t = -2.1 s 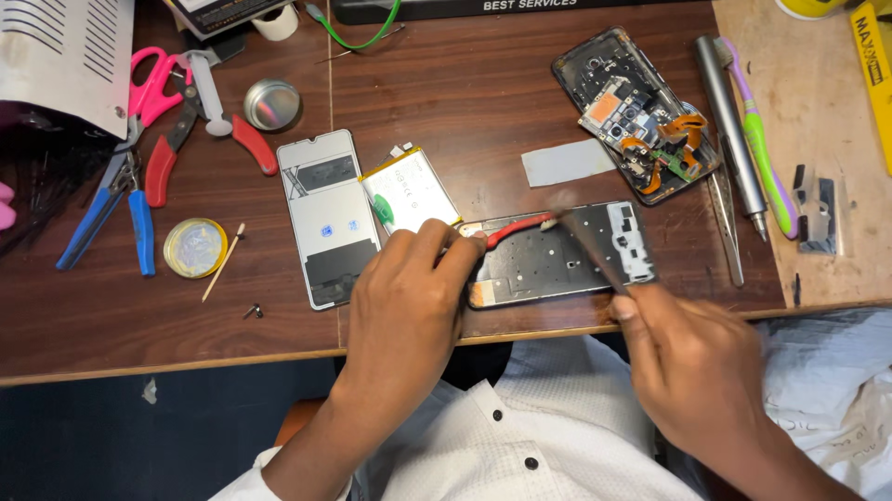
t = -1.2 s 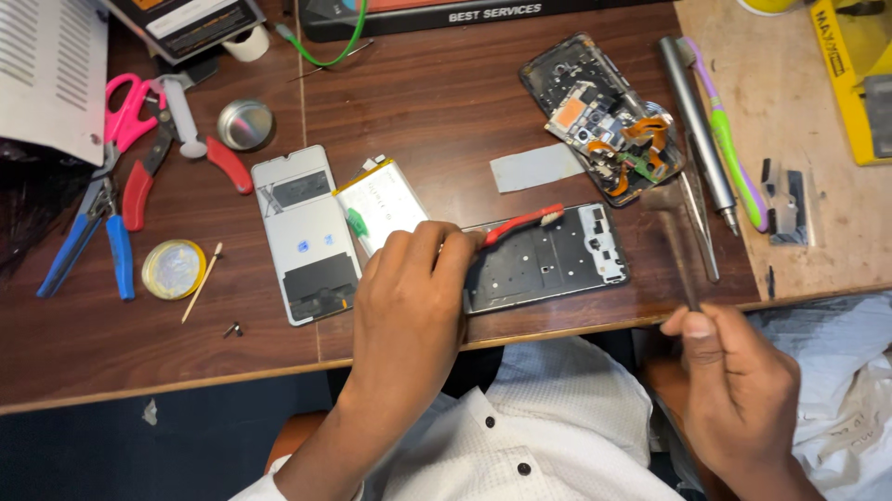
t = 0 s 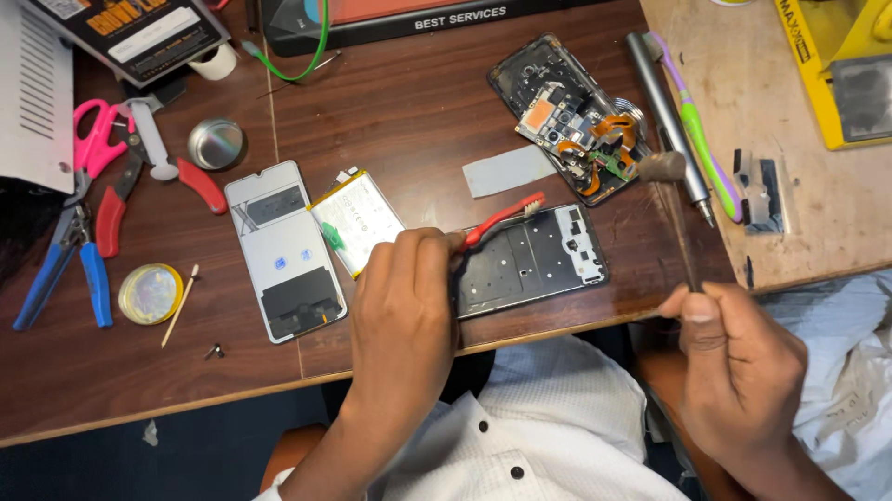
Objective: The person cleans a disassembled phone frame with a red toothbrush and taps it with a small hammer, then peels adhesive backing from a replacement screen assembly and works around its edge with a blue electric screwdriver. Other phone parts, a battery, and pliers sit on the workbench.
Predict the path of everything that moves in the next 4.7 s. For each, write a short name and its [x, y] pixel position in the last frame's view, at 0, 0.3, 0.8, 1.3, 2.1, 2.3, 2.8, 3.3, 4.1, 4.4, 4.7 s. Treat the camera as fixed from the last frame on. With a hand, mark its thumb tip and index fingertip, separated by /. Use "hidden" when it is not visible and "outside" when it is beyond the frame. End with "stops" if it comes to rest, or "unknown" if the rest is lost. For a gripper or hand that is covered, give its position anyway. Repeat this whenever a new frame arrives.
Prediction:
red toothbrush: [472, 238] [494, 228] [492, 217] [475, 220] [511, 260] [533, 263] [536, 262] [521, 273] [452, 273] [453, 281] [453, 281]
small hammer: [686, 253] [665, 251] [597, 246] [756, 230] [717, 267] [702, 290] [664, 299] [659, 303] [651, 310] [608, 319] [609, 300]
flat black phone frame: [516, 262] [517, 250] [511, 244] [522, 237] stops
left hand: [437, 284]/[456, 240] [461, 270]/[475, 229] [463, 261]/[476, 221] [439, 268]/[457, 220] [483, 284]/[494, 253] [498, 289]/[521, 249] [493, 288]/[523, 250] [487, 302]/[507, 260] [415, 295]/[434, 264] stops
right hand: [700, 303]/[679, 313] [681, 297]/[669, 305] [611, 268]/[629, 285] [749, 297]/[716, 303] [725, 317]/[698, 329] [725, 333]/[709, 339] [694, 341]/[683, 344] [753, 351]/[727, 341] [667, 355]/[647, 353] [627, 354]/[618, 357] [630, 339]/[621, 343]

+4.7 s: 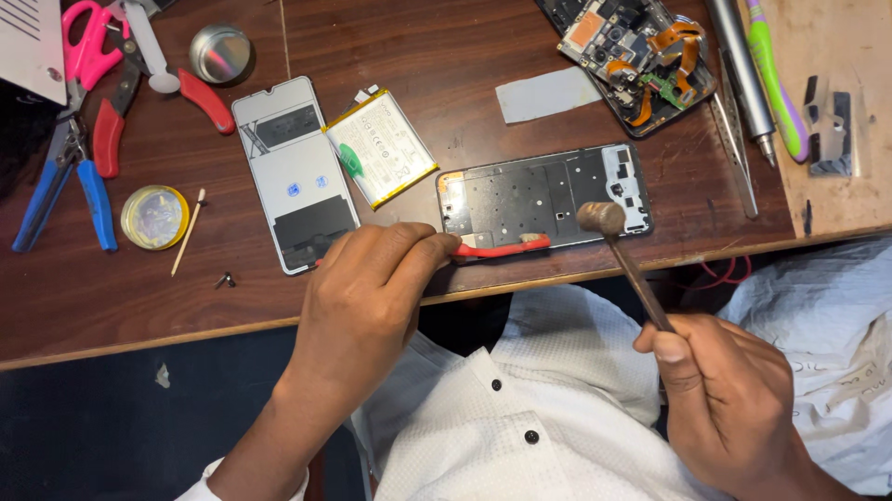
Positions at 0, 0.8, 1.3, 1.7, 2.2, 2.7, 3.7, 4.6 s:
red toothbrush: [464, 252] [453, 259] [457, 261] [450, 257] [538, 239] [584, 237] [559, 248] [332, 187]
small hammer: [640, 284] [635, 293] [727, 282] [722, 292] [790, 286] [740, 303] [784, 308] [699, 267]
left hand: [423, 267]/[448, 238] [420, 276]/[436, 247] [425, 286]/[439, 248] [409, 280]/[432, 244] [488, 263]/[518, 223] [531, 264]/[569, 225] [513, 280]/[544, 236] [302, 212]/[311, 177]
right hand: [660, 330]/[647, 332] [650, 341]/[638, 341] [672, 341]/[651, 338] [728, 354]/[700, 355] [788, 351]/[750, 352] [756, 366]/[726, 366] [781, 358]/[740, 365] [701, 321]/[671, 332]

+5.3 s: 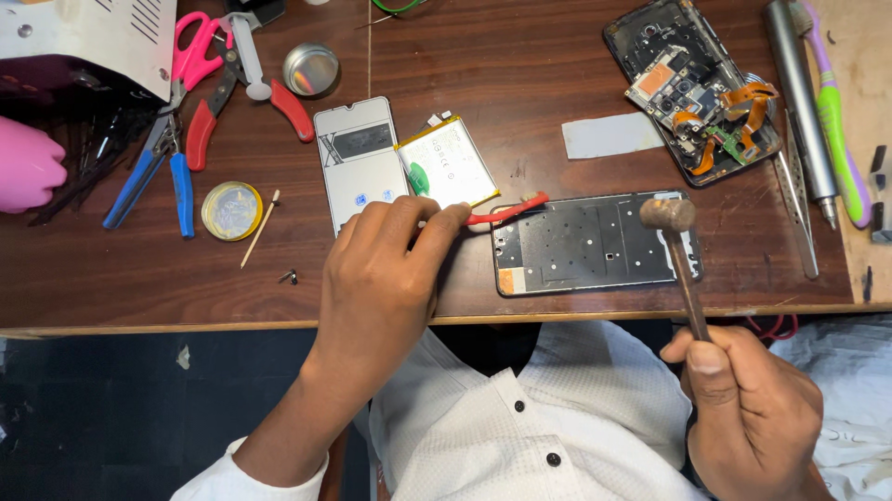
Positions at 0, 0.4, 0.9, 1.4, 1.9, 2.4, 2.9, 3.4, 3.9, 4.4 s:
red toothbrush: [474, 220] [467, 208] [480, 205] [478, 205] [475, 202] [473, 201] [500, 190] [509, 201] stops
small hammer: [689, 289] [636, 233] [622, 225] [591, 227] [574, 215] [638, 218] [711, 221] [668, 233] [652, 224] [636, 214]
left hand: [433, 248]/[459, 208] [424, 224]/[444, 193] [432, 233]/[458, 196] [427, 234]/[452, 196] [417, 223]/[442, 191] [415, 218]/[440, 185] [446, 218]/[473, 175] [474, 221]/[505, 185] [472, 223]/[499, 183] [462, 232]/[497, 185]
right hand: [702, 339]/[674, 341] [658, 279]/[646, 292] [647, 275]/[634, 288] [623, 275]/[617, 287] [630, 275]/[622, 284] [618, 250]/[602, 259] [719, 277]/[690, 299] [683, 294]/[672, 313] [689, 270]/[681, 287] [647, 266]/[650, 281]

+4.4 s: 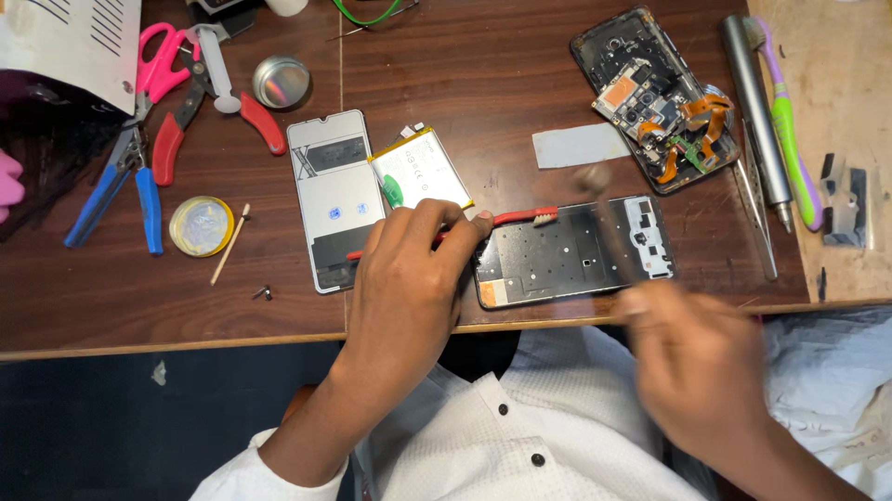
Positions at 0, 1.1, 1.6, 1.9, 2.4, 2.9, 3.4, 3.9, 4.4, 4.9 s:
red toothbrush: [498, 218] [480, 169] stops
small hammer: [616, 248] outside outside outside outside outside outside stops
left hand: [451, 261]/[484, 216] [609, 308]/[585, 246] [581, 322]/[537, 234] [537, 306]/[488, 222] [528, 312]/[483, 224] [511, 313]/[484, 234] [509, 308]/[480, 238] [509, 296]/[480, 235] [510, 298]/[482, 235] [508, 322]/[488, 254]
right hand: [629, 290]/[633, 303] outside outside unknown

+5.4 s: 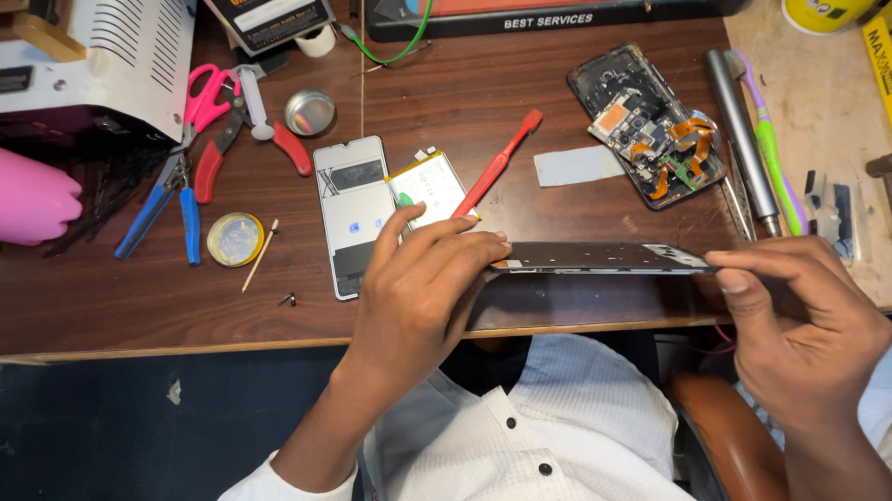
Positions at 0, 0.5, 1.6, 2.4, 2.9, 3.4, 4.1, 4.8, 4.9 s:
red toothbrush: [491, 175] [491, 175] [491, 175] [491, 175] [489, 186] [483, 285] [469, 294] stops
small hammer: [885, 178] [885, 178] [885, 178] [885, 178] [885, 178] [772, 255] [630, 350] [676, 341] [683, 339]
flat black phone frame: [602, 259] [629, 307] [671, 287] [596, 250] stops
left hand: [484, 272]/[496, 250] [645, 416]/[633, 368] [747, 381]/[716, 332] [489, 278]/[511, 254] [465, 206]/[464, 192] [422, 322]/[457, 279] [409, 316]/[437, 283] [411, 328]/[434, 294] [412, 328]/[434, 293]
right hand: [721, 263]/[724, 261] [656, 262]/[659, 201] [654, 270]/[650, 204] [705, 290]/[707, 278] unknown

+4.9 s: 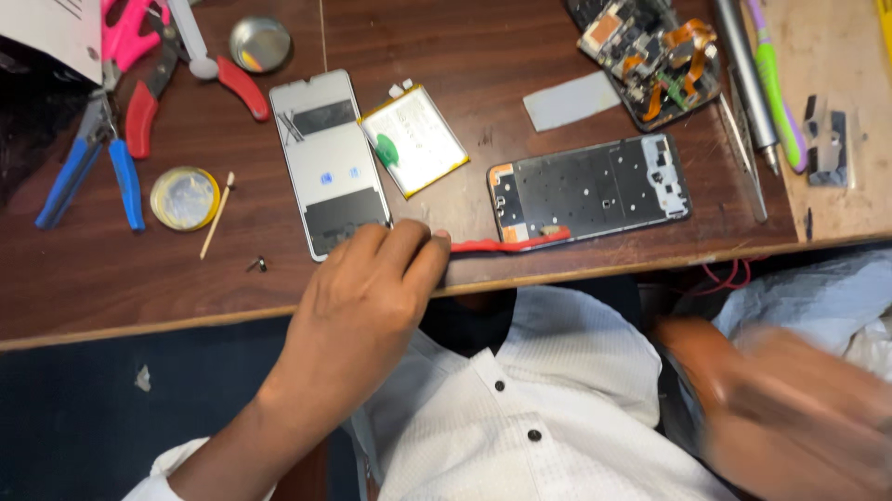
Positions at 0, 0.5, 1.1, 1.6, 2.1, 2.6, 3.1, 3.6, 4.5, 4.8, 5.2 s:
red toothbrush: [466, 246] [467, 246] [463, 211] [466, 221] [468, 222] [485, 209] [482, 213] [485, 218] [444, 192] [456, 163] [556, 106]
small hammer: [714, 266] [753, 255] [786, 208] [640, 251] [676, 257] [642, 261] [634, 262] [626, 263] hidden hidden outside
left hand: [412, 278]/[435, 237] [412, 276]/[434, 236] [401, 253]/[421, 214] [416, 259]/[432, 222] [410, 256]/[430, 217] [421, 233]/[445, 205] [422, 244]/[442, 213] [422, 245]/[445, 215] [407, 244]/[411, 210] [438, 225]/[437, 195] [546, 221]/[548, 196]
right hand: [702, 313]/[679, 294] [725, 308]/[703, 310] [772, 283]/[743, 291] [669, 297]/[654, 302] [687, 306]/[665, 316] [660, 307]/[643, 316] [704, 297]/[682, 306] [673, 314]/[653, 324] unknown

